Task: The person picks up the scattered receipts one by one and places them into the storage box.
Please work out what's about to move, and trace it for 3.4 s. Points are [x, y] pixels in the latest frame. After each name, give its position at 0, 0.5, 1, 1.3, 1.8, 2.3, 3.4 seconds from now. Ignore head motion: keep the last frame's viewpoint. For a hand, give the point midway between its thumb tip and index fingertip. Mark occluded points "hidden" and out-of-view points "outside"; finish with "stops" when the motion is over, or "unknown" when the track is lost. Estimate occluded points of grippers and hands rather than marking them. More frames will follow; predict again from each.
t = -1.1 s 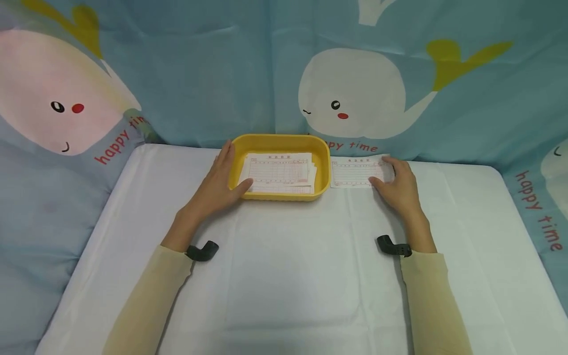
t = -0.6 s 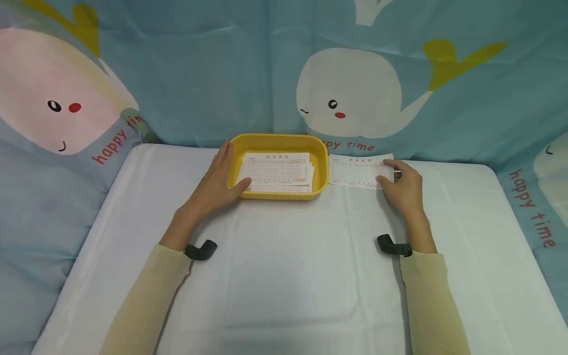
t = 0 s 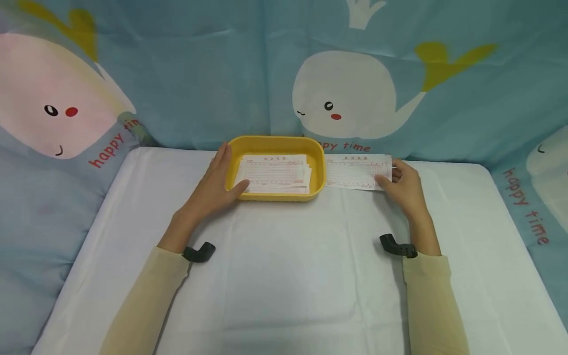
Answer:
white paper receipt with red print: [359, 172] [356, 177] [358, 178] [365, 169] [331, 157] [293, 161] [277, 179]
right hand: [376, 169] [371, 178] [374, 177] [383, 168] [356, 160] [317, 159] [298, 156]

